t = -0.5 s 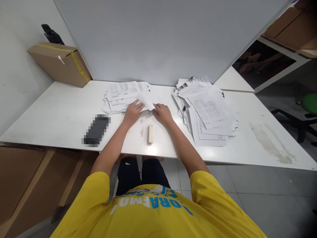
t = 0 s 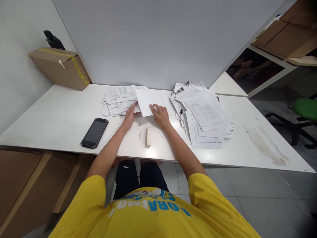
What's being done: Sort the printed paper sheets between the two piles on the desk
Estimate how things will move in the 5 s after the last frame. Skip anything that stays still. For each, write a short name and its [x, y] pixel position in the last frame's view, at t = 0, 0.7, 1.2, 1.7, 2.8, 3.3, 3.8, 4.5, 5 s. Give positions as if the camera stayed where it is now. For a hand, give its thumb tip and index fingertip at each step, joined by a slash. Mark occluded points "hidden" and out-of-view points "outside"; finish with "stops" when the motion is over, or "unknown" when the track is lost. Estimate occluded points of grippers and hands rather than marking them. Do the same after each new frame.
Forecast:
mostly blank white paper sheets: [151, 100] [150, 110] [159, 104] [160, 98] [157, 106] [177, 157] [173, 158] [174, 154] [183, 150]
paper sheets with paragraph text: hidden hidden hidden [132, 101] [134, 118] stops
left hand: [134, 105]/[139, 101] [144, 115]/[141, 106] [140, 110]/[140, 109] [127, 103]/[125, 103] [145, 114]/[142, 110] [157, 144]/[161, 136] [156, 146]/[159, 136] [156, 144]/[161, 139] [157, 146]/[161, 134]
right hand: [153, 112]/[148, 105] [156, 111]/[156, 105] [168, 104]/[168, 103] [171, 105]/[171, 102] [170, 112]/[171, 109] [193, 165]/[193, 159] [191, 164]/[191, 160] [190, 162]/[192, 158] [201, 160]/[203, 157]

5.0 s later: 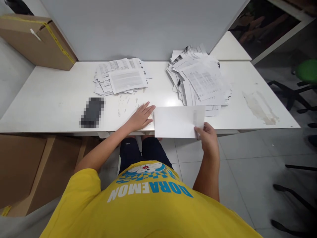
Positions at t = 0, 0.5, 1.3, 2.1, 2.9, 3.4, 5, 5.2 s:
mostly blank white paper sheets: [179, 122] [213, 87] [212, 82] stops
paper sheets with paragraph text: [128, 81] [128, 81] [129, 84] [143, 89] [147, 85] [151, 82] [151, 72] [153, 113]
left hand: [153, 119]/[156, 107] [151, 118]/[154, 110] [123, 93]/[126, 89] [128, 98]/[133, 90] [126, 87]/[123, 79] [140, 99]/[141, 95] [125, 83]/[123, 77] [130, 83]/[134, 81]
right hand: [195, 127]/[197, 124] [209, 99]/[215, 97] [217, 100]/[222, 99] [152, 87]/[154, 85] [161, 87]/[161, 82] [161, 85]/[160, 80] [171, 75]/[171, 74] [171, 106]/[170, 102]

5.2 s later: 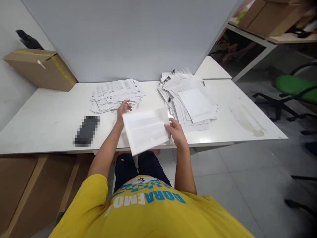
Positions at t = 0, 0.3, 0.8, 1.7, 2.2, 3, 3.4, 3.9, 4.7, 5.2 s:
paper sheets with paragraph text: [147, 130] [156, 139] [160, 140] [162, 139] [162, 138] [163, 139] [164, 136] [206, 93] [196, 96] [192, 94]
small cream stapler: [140, 128] [140, 128] [146, 125] [143, 124] [143, 124] [144, 127] [143, 127] [142, 126] [141, 127] [140, 128]
left hand: [125, 102]/[130, 100] [142, 113]/[145, 111] [145, 127]/[148, 120] [145, 128]/[148, 117] [145, 128]/[148, 117] [145, 132]/[148, 121] [143, 127]/[146, 120] [144, 128]/[146, 120] [143, 129]/[146, 121] [140, 129]/[142, 118]
right hand: [164, 122]/[163, 118] [176, 137]/[173, 131] [178, 136]/[174, 131] [179, 135]/[177, 129] [180, 135]/[177, 129] [180, 135]/[177, 130] [183, 133]/[180, 129] [210, 110]/[212, 103] [193, 105]/[204, 104] [193, 104]/[200, 102]

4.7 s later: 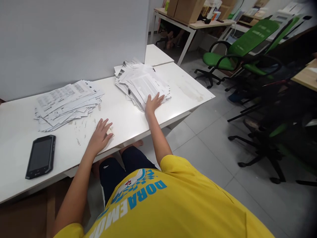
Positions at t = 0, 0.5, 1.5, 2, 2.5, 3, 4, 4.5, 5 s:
paper sheets with printed table: [57, 97] [57, 97] [64, 102] [76, 105] [84, 109] [86, 109] [83, 100] [90, 109] [103, 107]
left hand: [112, 133]/[112, 124] [107, 134]/[107, 123] [64, 119]/[67, 111] [65, 116]/[59, 106] [71, 120]/[68, 111] [70, 120]/[67, 112] [83, 118]/[77, 108] [78, 125]/[77, 114] [85, 123]/[87, 113]
right hand: [150, 95]/[158, 92] [150, 95]/[155, 91] [142, 103]/[144, 96] [140, 104]/[142, 96] [140, 103]/[140, 95] [139, 100]/[138, 95] [99, 111]/[99, 103] [101, 120]/[96, 109] [107, 116]/[98, 109]

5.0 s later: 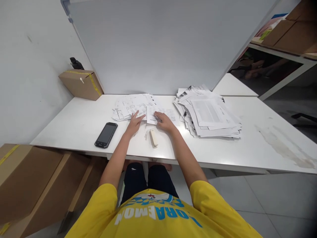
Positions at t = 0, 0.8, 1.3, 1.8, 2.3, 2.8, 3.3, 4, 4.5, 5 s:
paper sheets with printed table: [158, 114] [156, 115] [151, 114] [155, 112] [152, 113] [201, 140] [176, 158] [176, 156] [202, 137] [213, 116]
small cream stapler: [154, 138] [154, 138] [154, 138] [154, 138] [154, 138] [157, 142] stops
left hand: [139, 121]/[145, 114] [141, 122]/[145, 116] [143, 119]/[144, 112] [141, 121]/[147, 119] [140, 119]/[139, 109] [161, 134]/[163, 130] [162, 136]/[166, 136] [163, 138]/[166, 139] [161, 137]/[165, 136] [160, 137]/[163, 137]
right hand: [157, 123]/[152, 114] [156, 121]/[149, 116] [148, 124]/[143, 121] [163, 112]/[162, 109] [164, 113]/[167, 112] [210, 154]/[217, 151] [198, 162]/[201, 157] [198, 160]/[200, 156] [225, 153]/[231, 153] [219, 126]/[236, 128]

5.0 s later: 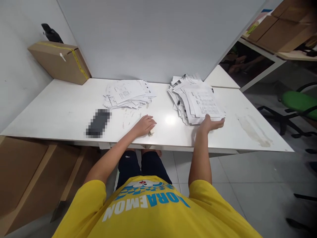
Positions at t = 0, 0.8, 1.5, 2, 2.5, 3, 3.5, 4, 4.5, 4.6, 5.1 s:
lightly printed form sheets: [127, 91] [129, 91] [134, 93] [140, 95] [156, 106] [152, 103] [151, 102] [156, 98] [155, 97] [155, 96] [152, 102]
left hand: [154, 125]/[157, 125] [133, 104]/[129, 96] [134, 106]/[127, 98] [130, 104]/[132, 103] [146, 111]/[146, 112] [146, 110]/[145, 106] [142, 108]/[145, 106] [144, 110]/[150, 110] [139, 108]/[147, 106] [138, 107]/[145, 104] [137, 105]/[130, 94]
right hand: [206, 114]/[220, 116] [207, 131]/[218, 130] [200, 133]/[208, 128] [200, 133]/[206, 128] [173, 117]/[174, 116] [160, 113]/[159, 111] [155, 117]/[150, 113] [164, 111]/[167, 106] [164, 106]/[164, 103] stops

